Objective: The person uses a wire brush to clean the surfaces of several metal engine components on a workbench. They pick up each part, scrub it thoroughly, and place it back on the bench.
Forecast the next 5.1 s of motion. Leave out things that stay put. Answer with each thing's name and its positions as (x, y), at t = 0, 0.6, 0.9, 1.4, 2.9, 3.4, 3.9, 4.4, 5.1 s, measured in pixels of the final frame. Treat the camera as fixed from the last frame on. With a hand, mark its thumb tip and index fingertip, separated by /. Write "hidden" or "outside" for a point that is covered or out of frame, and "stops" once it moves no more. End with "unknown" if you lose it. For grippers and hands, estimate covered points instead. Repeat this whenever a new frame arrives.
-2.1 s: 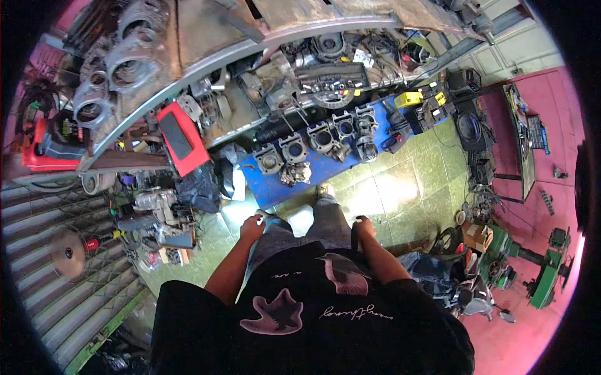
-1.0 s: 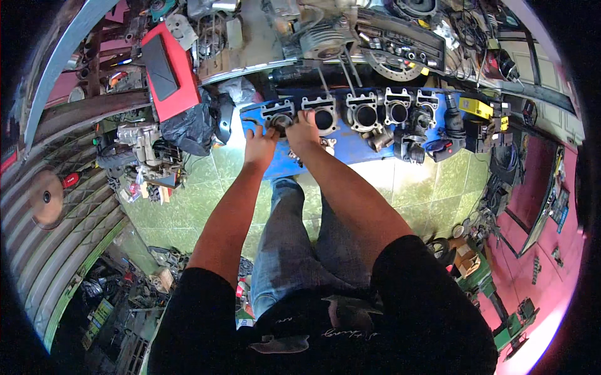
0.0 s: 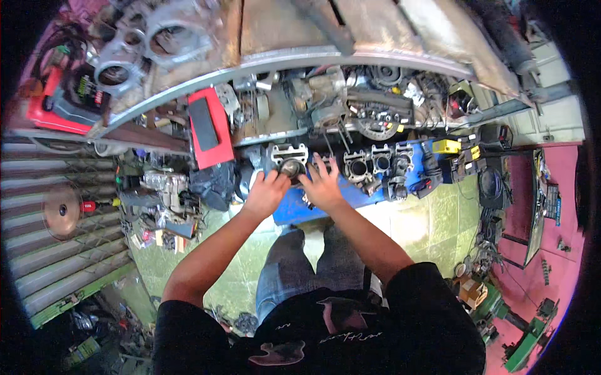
finned metal engine cylinder block: (290, 164) (279, 39) (270, 16) (281, 18) (284, 24) (286, 26) (287, 24) stops
dark-handled wire brush: (325, 25) (325, 25) (325, 25) (325, 25) (349, 46) (339, 63) (336, 23) outside (336, 34)
left hand: (281, 191)/(282, 185) (243, 55)/(255, 39) (238, 33)/(243, 8) (294, 22)/(245, 13) (287, 58)/outside (288, 56)/outside (293, 56)/outside (291, 54)/outside (289, 51)/outside
right hand: (304, 183)/(302, 176) (291, 65)/(302, 36) (266, 45)/(280, 13) (325, 45)/(330, 23) (332, 109)/(352, 69) (327, 122)/(342, 85) (325, 87)/(343, 40) (323, 68)/(334, 21) (338, 98)/(348, 52)

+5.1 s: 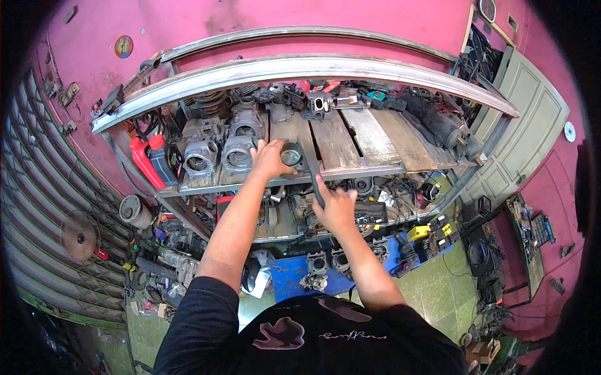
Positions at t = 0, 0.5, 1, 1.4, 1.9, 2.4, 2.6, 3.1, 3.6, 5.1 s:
dark-handled wire brush: (312, 167) (330, 182) (339, 181) (334, 182) (320, 157) (321, 148) (320, 176) (318, 158) (339, 178) (322, 154)
left hand: (293, 175)/(286, 141) (301, 161)/(277, 147) (297, 175)/(297, 129) (298, 179)/(290, 138) (298, 181)/(292, 143) (298, 181)/(292, 142) (297, 183)/(290, 144) (298, 182)/(291, 141) (307, 170)/(285, 140) (299, 179)/(288, 141)
right hand: (317, 199)/(320, 175) (330, 211)/(337, 190) (338, 209)/(344, 190) (332, 209)/(341, 187) (320, 190)/(326, 163) (321, 182)/(325, 155) (321, 210)/(326, 182) (323, 188)/(325, 162) (338, 210)/(345, 186) (320, 186)/(326, 159)

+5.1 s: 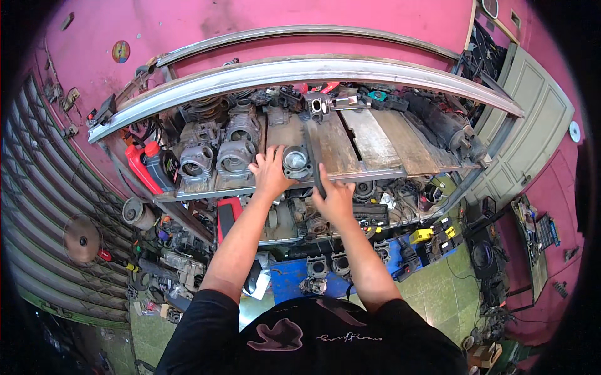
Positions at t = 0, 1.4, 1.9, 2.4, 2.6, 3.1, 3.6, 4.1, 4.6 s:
finned metal engine cylinder block: (296, 161) (290, 154) (297, 153) (298, 149) (295, 151) (294, 157) (295, 157) (294, 155) (293, 160)
dark-handled wire brush: (316, 159) (308, 160) (325, 151) (313, 142) (311, 154) (312, 166) (312, 160) (337, 185) (329, 191)
left hand: (294, 184)/(282, 146) (300, 172)/(273, 147) (307, 172)/(276, 151) (298, 170)/(288, 137) (298, 172)/(285, 137) (300, 179)/(283, 141) (300, 177)/(283, 141) (298, 170)/(281, 138) (288, 184)/(287, 157)
right hand: (315, 192)/(320, 165) (305, 189)/(313, 162) (327, 170)/(332, 150) (308, 163)/(317, 144) (309, 178)/(316, 155) (313, 195)/(317, 167) (318, 186)/(319, 159) (336, 217)/(344, 193) (335, 222)/(339, 198)

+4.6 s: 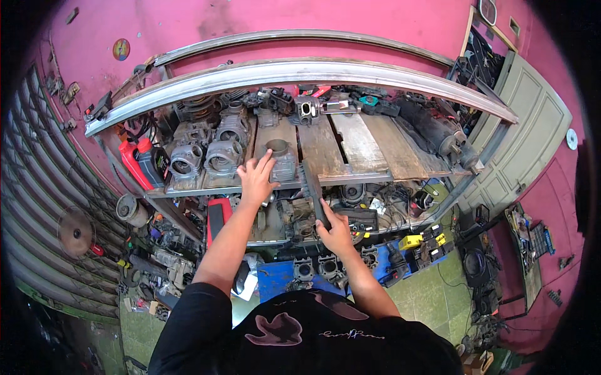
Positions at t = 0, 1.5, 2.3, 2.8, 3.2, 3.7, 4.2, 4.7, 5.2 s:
dark-handled wire brush: (314, 192) (297, 155) (286, 157) (295, 161) (302, 188) (324, 155) (305, 141) stops
left hand: (275, 185)/(274, 158) (286, 170)/(278, 143) (282, 169)/(273, 142) (281, 169)/(270, 142) (282, 174)/(279, 149) (274, 181)/(268, 155) (263, 186)/(256, 158) (262, 184)/(250, 153) (269, 179)/(261, 148)
right hand: (318, 224)/(323, 199) (298, 186)/(305, 159) (288, 193)/(293, 164) (298, 198)/(302, 168) (299, 221)/(307, 198) (332, 173)/(331, 155) (299, 174)/(290, 147) (291, 178)/(286, 153) (285, 175)/(278, 150)

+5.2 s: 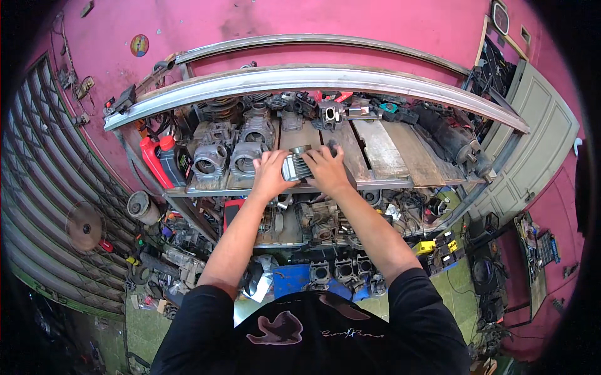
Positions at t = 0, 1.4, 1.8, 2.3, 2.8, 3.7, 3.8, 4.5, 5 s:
dark-handled wire brush: (333, 148) (322, 168) (315, 172) (307, 174) (305, 173) (326, 172) (310, 176) (347, 164) (341, 155)
left hand: (295, 182)/(288, 150) (297, 176)/(289, 151) (298, 177)/(290, 151) (296, 177)/(288, 151) (294, 178)/(288, 152) (298, 177)/(289, 151) (296, 176)/(288, 151) (293, 179)/(287, 155) (285, 188)/(278, 161)
right hand: (310, 179)/(305, 153) (321, 200)/(330, 177) (318, 203)/(327, 180) (313, 206)/(321, 183) (314, 206)/(320, 182) (324, 200)/(336, 177) (313, 206)/(323, 183) (349, 186)/(350, 168) (315, 177)/(311, 152)

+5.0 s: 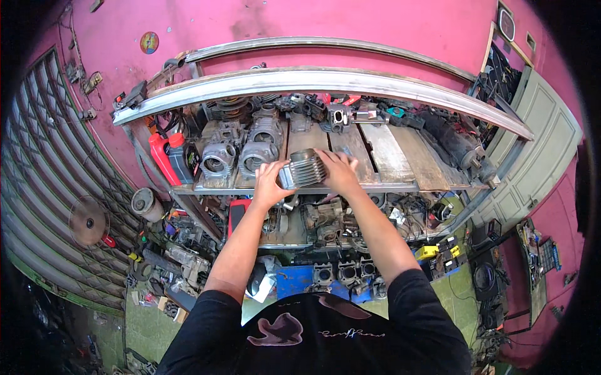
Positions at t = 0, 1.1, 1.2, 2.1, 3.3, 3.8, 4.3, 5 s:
finned metal engine cylinder block: (303, 170) (309, 161) stops
dark-handled wire brush: (347, 153) (347, 153) (347, 153) (342, 179) (324, 172) (309, 154) (311, 173) (322, 160)
left hand: (293, 188)/(286, 162) (306, 180)/(301, 143) (307, 178)/(302, 143) stops
right hand: (322, 179)/(319, 153) (325, 179)/(337, 153) (340, 181)/(356, 164) (335, 214)/(346, 194) (329, 203)/(336, 179) (317, 190)/(317, 164) (315, 207)/(317, 182) (322, 195)/(328, 172)

